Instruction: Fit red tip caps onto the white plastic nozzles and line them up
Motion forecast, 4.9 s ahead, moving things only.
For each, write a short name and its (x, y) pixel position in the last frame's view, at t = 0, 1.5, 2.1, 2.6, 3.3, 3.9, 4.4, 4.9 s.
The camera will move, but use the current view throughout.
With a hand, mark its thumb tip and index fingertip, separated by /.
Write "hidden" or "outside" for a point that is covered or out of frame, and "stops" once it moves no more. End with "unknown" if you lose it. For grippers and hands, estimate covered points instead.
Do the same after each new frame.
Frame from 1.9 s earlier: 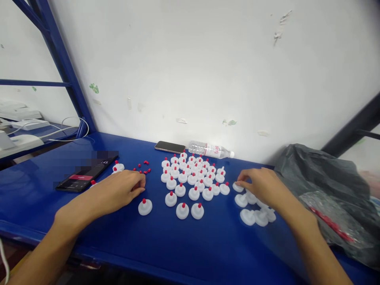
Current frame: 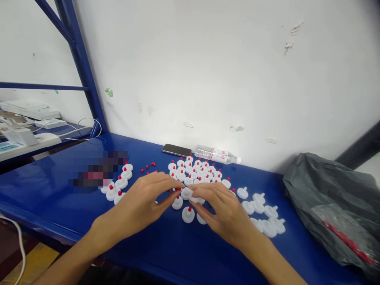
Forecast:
white plastic nozzle: (187, 193) (196, 197) (193, 198) (190, 194) (253, 170) (254, 173) (245, 176) (240, 176)
red tip cap: (178, 189) (185, 192) (184, 195) (184, 191) (256, 172) (264, 171) hidden hidden
left hand: (178, 190)/(184, 189) (177, 193)/(182, 199) (171, 194)/(180, 204) (179, 192)/(180, 203) (147, 169)/(150, 169) (150, 172)/(154, 173) (148, 177)/(153, 175) (147, 180)/(150, 182)
right hand: (196, 202)/(190, 198) (196, 204)/(189, 189) (194, 208)/(187, 191) (197, 203)/(185, 190) (243, 166)/(242, 165) (253, 159)/(256, 165) (242, 165)/(250, 167) (235, 168)/(243, 174)

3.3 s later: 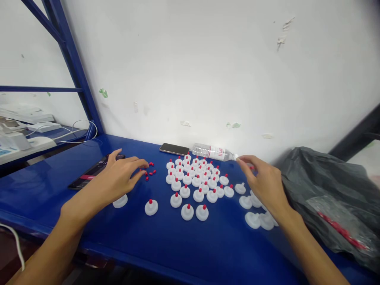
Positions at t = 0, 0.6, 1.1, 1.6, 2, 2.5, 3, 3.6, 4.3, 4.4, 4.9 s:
white plastic nozzle: (249, 166) (250, 168) (241, 172) (236, 172) (232, 176) (230, 173) stops
white plastic nozzle: (240, 188) (240, 188) (240, 188) (240, 188) (240, 188) (239, 187) (241, 171) (203, 202) (200, 208) (198, 206) (193, 201)
red tip cap: (252, 168) (260, 167) hidden hidden hidden (231, 168) stops
red tip cap: hidden hidden hidden hidden hidden hidden hidden (174, 193) (191, 206) (189, 204) (184, 198)
left hand: (144, 169)/(148, 169) (148, 173)/(152, 173) (147, 177)/(151, 175) (145, 180)/(148, 182) (143, 183)/(142, 186) (144, 183)/(142, 185) (148, 180)/(148, 184) (178, 197)/(180, 196) (189, 209)/(195, 207) (188, 206)/(193, 204) (187, 205)/(186, 202)
right hand: (240, 162)/(239, 161) (249, 155)/(252, 161) (239, 161)/(247, 164) (232, 164)/(240, 170) (232, 171)/(234, 172) (236, 185)/(239, 185) (238, 169)/(239, 171) (202, 202)/(197, 207) (185, 215)/(189, 192) (185, 215)/(189, 191) (193, 209)/(192, 190)

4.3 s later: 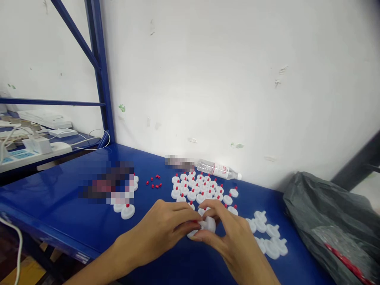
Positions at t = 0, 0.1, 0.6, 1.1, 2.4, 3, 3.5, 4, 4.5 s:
white plastic nozzle: (208, 226) (208, 223) (204, 218) (203, 222) (231, 228) (225, 237) stops
white plastic nozzle: (258, 245) (258, 245) (258, 245) (258, 245) (258, 245) (258, 245) (258, 245) (255, 249) (251, 257)
red tip cap: (199, 222) (197, 220) (192, 214) (192, 218) (230, 221) (230, 232) stops
left hand: (197, 226)/(203, 224) (196, 222)/(201, 221) (197, 221)/(194, 218) (192, 223)/(185, 235) (167, 186)/(164, 188) (151, 190)/(161, 186) (150, 191)/(160, 188) (151, 192)/(161, 189) (160, 199)/(159, 206)
right hand: (193, 231)/(197, 209) (193, 232)/(198, 208) (202, 226)/(201, 206) (201, 230)/(203, 214) (227, 223)/(225, 221) (248, 224)/(243, 217) (264, 243)/(259, 240) (256, 242)/(263, 253) (253, 266)/(246, 251)

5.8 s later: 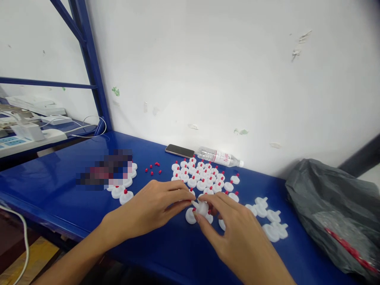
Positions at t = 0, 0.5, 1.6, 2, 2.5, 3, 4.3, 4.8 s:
white plastic nozzle: (202, 208) (202, 204) (205, 208) (205, 205) (171, 181) (168, 192) stops
white plastic nozzle: (271, 233) (271, 233) hidden hidden hidden hidden (261, 220) (281, 188)
red tip cap: (192, 201) (193, 199) (193, 205) (193, 203) (179, 193) (169, 186) stops
left hand: (188, 204)/(196, 203) (188, 202)/(197, 198) (188, 206)/(190, 218) (192, 206)/(194, 213) (166, 179)/(174, 181) (145, 171)/(154, 171) unknown
right hand: (201, 212)/(197, 204) (199, 212)/(194, 194) (208, 210)/(197, 196) (204, 211)/(197, 193) (225, 197)/(219, 188) (249, 193)/(245, 188) (263, 219)/(261, 221) (292, 196)/(293, 192)

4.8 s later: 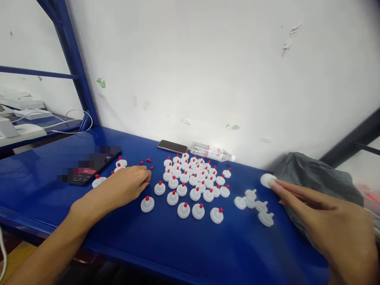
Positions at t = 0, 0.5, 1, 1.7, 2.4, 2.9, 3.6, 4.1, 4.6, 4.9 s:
white plastic nozzle: (268, 180) (266, 181) (262, 182) (249, 179) (195, 209) (198, 208) (197, 205) (201, 208) (197, 206) (199, 204)
red tip cap: hidden hidden hidden (175, 187) (185, 204) (186, 202) (187, 200) (188, 204) stops
left hand: (144, 180)/(143, 188) (148, 180)/(147, 185) (150, 177)/(149, 183) (173, 194)/(181, 194) (190, 205)/(198, 204) (191, 211)/(200, 208) (189, 202)/(194, 196) (190, 207)/(192, 206) (175, 203)/(187, 208) (190, 207)/(190, 208)
right hand: (278, 187)/(279, 184) (276, 185)/(278, 184) (274, 187)/(275, 184) (260, 183)/(260, 175) (197, 208)/(195, 199) (199, 209)/(195, 201) (204, 210)/(198, 182) (202, 217)/(198, 196) (200, 211)/(195, 195) (198, 210)/(193, 196)

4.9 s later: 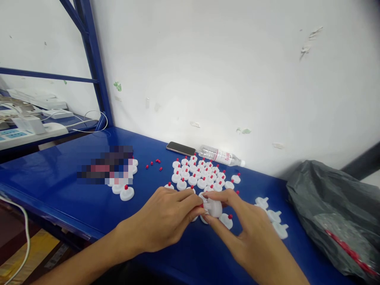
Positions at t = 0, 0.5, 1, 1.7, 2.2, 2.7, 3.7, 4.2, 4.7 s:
white plastic nozzle: (213, 207) (256, 201) (245, 225) (248, 231) (248, 231) (248, 231) (248, 231) hidden hidden
white plastic nozzle: (251, 210) (251, 210) (251, 210) (251, 210) (251, 214) (250, 217) (265, 240) (241, 208) (207, 209)
red tip cap: (201, 206) (249, 191) (244, 218) (253, 226) (253, 226) (253, 226) (253, 226) hidden hidden
red tip cap: hidden hidden hidden hidden hidden hidden hidden (173, 175) (197, 204)
left hand: (200, 209)/(200, 211) (164, 177)/(174, 175) (147, 190)/(168, 170) (148, 185)/(165, 176) (147, 185)/(164, 178) (156, 181)/(162, 187) (169, 174)/(171, 174) (171, 175)/(175, 175) (199, 204)/(207, 206)
right hand: (208, 214)/(204, 199) (251, 203)/(249, 196) (241, 225)/(243, 225) (260, 209)/(255, 202) (257, 213)/(252, 212) (254, 219)/(251, 216) (262, 239)/(259, 238) (238, 211)/(234, 204) (205, 222)/(202, 190)

